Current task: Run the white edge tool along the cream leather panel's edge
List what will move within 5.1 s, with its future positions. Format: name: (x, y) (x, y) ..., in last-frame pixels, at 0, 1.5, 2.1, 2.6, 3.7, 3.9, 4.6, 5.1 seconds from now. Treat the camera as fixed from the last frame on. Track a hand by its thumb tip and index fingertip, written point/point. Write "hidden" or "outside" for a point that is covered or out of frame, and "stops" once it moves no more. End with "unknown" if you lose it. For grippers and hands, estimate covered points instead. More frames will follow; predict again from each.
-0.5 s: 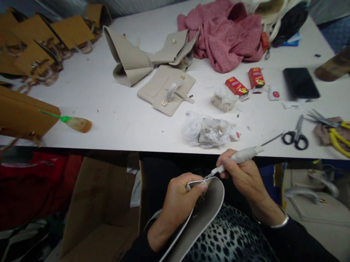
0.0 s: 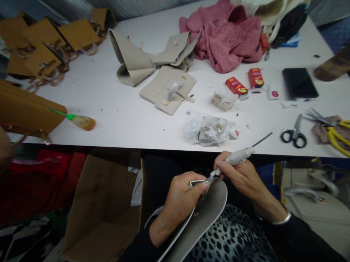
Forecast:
cream leather bag panel: (201, 217) (188, 196) (184, 204) (187, 208) (185, 222) (183, 230) outside (109, 230)
white edge tool: (237, 157) (241, 136) (245, 139) (223, 153) (260, 208) (260, 221) outside (179, 249)
left hand: (206, 183)/(210, 185) (193, 171)/(188, 175) (193, 173)/(189, 176) (195, 175)/(192, 177) (191, 183)/(188, 184) (193, 192)/(186, 190) outside/(33, 250) (10, 246)/(17, 244)
right hand: (216, 160)/(216, 170) (223, 132)/(221, 134) (221, 140)/(217, 146) (204, 158)/(204, 165) (222, 192)/(214, 186) (230, 193)/(219, 183) (227, 253)/(216, 226) outside/(162, 238)

